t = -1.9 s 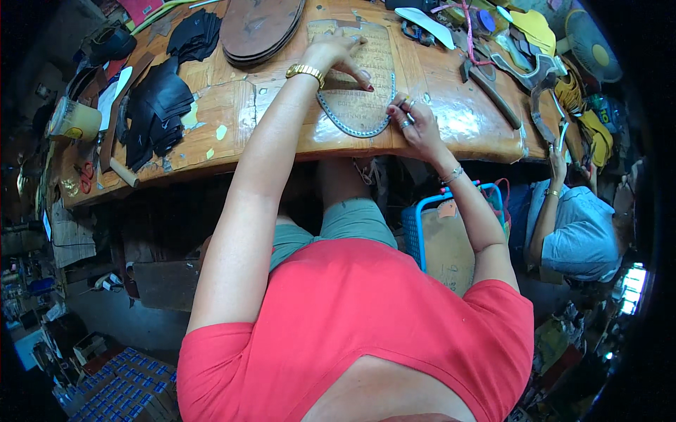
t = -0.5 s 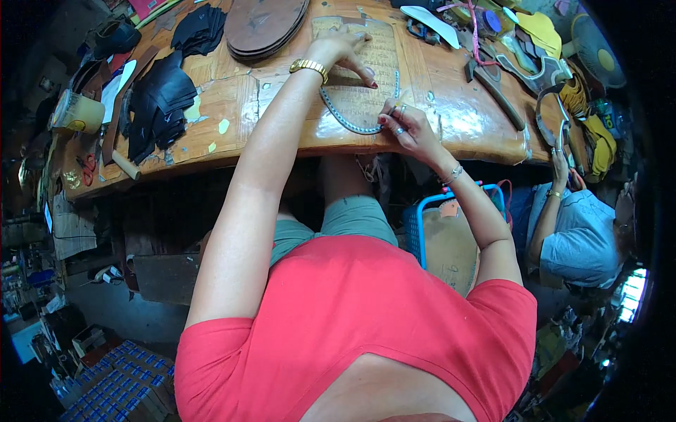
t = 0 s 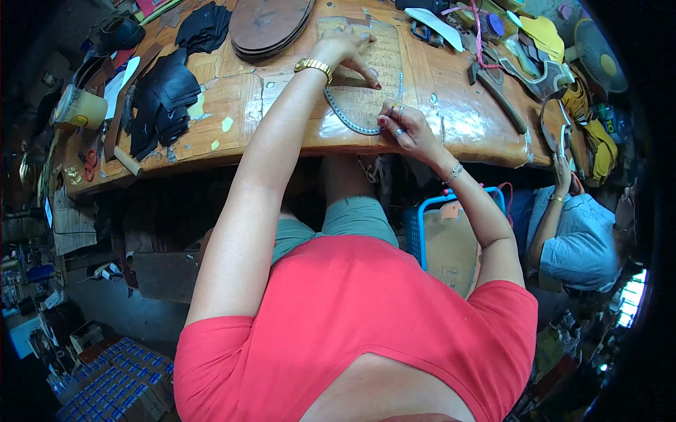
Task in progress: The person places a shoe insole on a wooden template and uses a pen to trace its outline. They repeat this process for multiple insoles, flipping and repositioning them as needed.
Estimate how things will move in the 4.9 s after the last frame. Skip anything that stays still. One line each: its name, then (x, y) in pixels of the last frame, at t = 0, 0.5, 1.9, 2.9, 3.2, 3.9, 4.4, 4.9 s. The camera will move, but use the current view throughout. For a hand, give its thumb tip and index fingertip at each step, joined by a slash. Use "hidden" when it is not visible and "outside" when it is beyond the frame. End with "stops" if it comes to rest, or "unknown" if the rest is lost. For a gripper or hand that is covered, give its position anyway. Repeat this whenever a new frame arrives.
tan cardboard template with perforated edge: (362, 83) (363, 84) (363, 79) (363, 76) (363, 74) (363, 71) stops
thin marking pen: (390, 111) (389, 106) (370, 97) (359, 91) (357, 88) (349, 84) (344, 82) (340, 77)
left hand: (371, 90)/(371, 35) (372, 89)/(369, 36) (364, 79)/(366, 36) (359, 73)/(362, 36) (354, 65)/(360, 34) (348, 52)/(356, 35) stops
right hand: (382, 121)/(382, 120) (379, 118)/(380, 121) (361, 113)/(361, 118) (351, 107)/(353, 112) (348, 99)/(348, 106) (342, 96)/(342, 98) (338, 93)/(339, 97) (334, 85)/(337, 90)

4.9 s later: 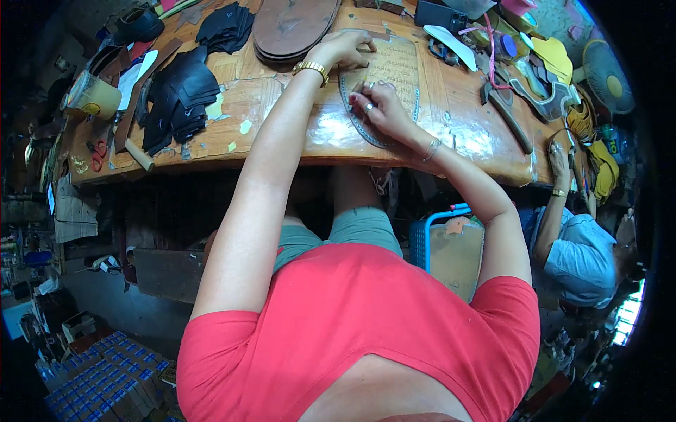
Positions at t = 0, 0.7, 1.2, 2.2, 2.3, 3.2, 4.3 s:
thin marking pen: (359, 89) (353, 82) (349, 76) (361, 58) (359, 58) (360, 60) (376, 52)
left hand: (365, 65)/(371, 49) (357, 59)/(369, 49) (356, 59)/(366, 49) (359, 61)/(366, 47) (357, 61)/(365, 48) (349, 51)/(367, 50) (355, 50)/(373, 50)
right hand: (353, 96)/(355, 102) (350, 89)/(350, 92) (345, 88)/(348, 88) (354, 63)/(350, 69) (350, 65)/(347, 72) (348, 69)/(349, 73) (378, 49)/(370, 54)

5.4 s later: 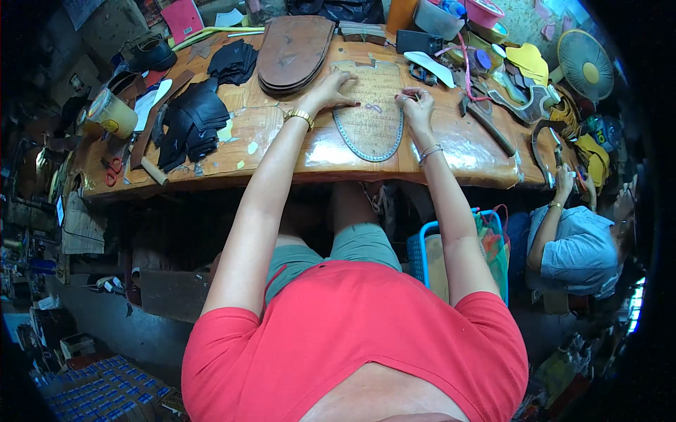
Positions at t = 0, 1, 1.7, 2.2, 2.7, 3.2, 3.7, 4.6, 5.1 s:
tan cardboard template with perforated edge: (369, 107) (444, 122) (435, 124) (432, 125) (428, 126) (428, 122) (430, 120) (475, 115) (463, 118)
thin marking pen: (409, 96) (479, 139) (475, 143) (476, 143) hidden hidden hidden hidden hidden
brown leather insole piece: hidden (365, 110) (291, 40) (294, 52) stops
brown leather insole piece: hidden (235, 288) (235, 288) (235, 288) (235, 288) (238, 308) (237, 307) (349, 110) (364, 124)
left hand: (358, 105)/(355, 77) (346, 104)/(321, 91) (274, 27)/(260, 11) (276, 47)/(262, 36) (222, 128)/(218, 113) (235, 301)/(211, 290) (259, 292)/(230, 283) (332, 110)/(350, 102) (346, 148)/(338, 116)
right hand: (397, 95)/(403, 91) (466, 131)/(474, 127) (460, 131)/(467, 127) (459, 130)/(465, 127) (460, 124)/(464, 119) (463, 114)/(466, 111) (465, 112)/(468, 109) (489, 132)/(491, 125) (483, 133)/(487, 128)

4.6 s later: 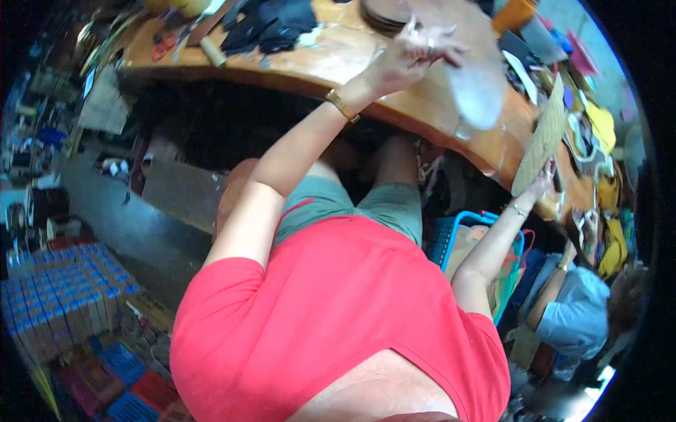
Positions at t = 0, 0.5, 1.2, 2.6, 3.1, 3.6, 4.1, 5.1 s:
tan cardboard template with perforated edge: (544, 139) (538, 134) (524, 128) (524, 128) (515, 128) (520, 132) (495, 88) (475, 78)
thin marking pen: hidden hidden (536, 118) (493, 86) hidden hidden hidden hidden
brown leather insole piece: (468, 63) (458, 89) (462, 84) hidden (462, 81) (464, 82) (451, 77) hidden
left hand: (440, 59)/(461, 60) (425, 104)/(427, 72) (416, 117)/(426, 56) unknown
right hand: (545, 162)/(549, 157) (543, 159)/(548, 157) (540, 113)/(537, 104) (486, 84)/(482, 85) (541, 104)/(534, 97) (540, 140)/(545, 142) (460, 47)/(470, 44) (469, 119)/(489, 111)

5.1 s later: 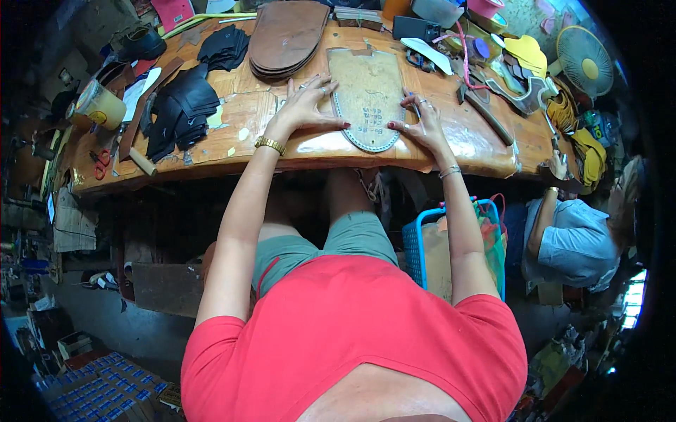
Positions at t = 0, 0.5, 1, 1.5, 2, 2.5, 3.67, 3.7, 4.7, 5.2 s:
left hand: (344, 128)/(334, 83) (342, 126)/(333, 81) (338, 135)/(332, 81) (339, 139)/(331, 81) (338, 137)/(333, 79) (338, 138)/(332, 80) (345, 131)/(335, 85) (345, 131)/(335, 85) (351, 127)/(348, 77) (351, 127)/(349, 81)
right hand: (390, 125)/(408, 106) (389, 138)/(405, 105) stops

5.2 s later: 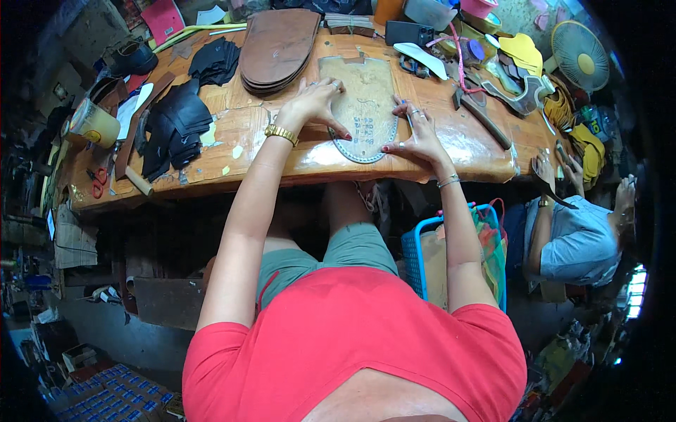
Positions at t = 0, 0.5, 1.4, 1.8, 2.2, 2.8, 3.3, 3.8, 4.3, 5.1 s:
thin marking pen: hidden hidden (373, 49) (336, 42) (336, 41) (359, 42) (355, 49) (369, 43) (360, 48) (374, 44)
left hand: (345, 139)/(342, 91) (357, 118)/(345, 88) (358, 120)/(346, 70) stops
right hand: (385, 150)/(398, 116) (391, 134)/(399, 110) (366, 49)/(363, 48) (327, 48)/(326, 50) (330, 47)/(330, 49) (352, 47)/(351, 51) (350, 55)/(349, 54) (361, 55)/(361, 56) (352, 53)/(352, 53) (369, 47)/(371, 50)

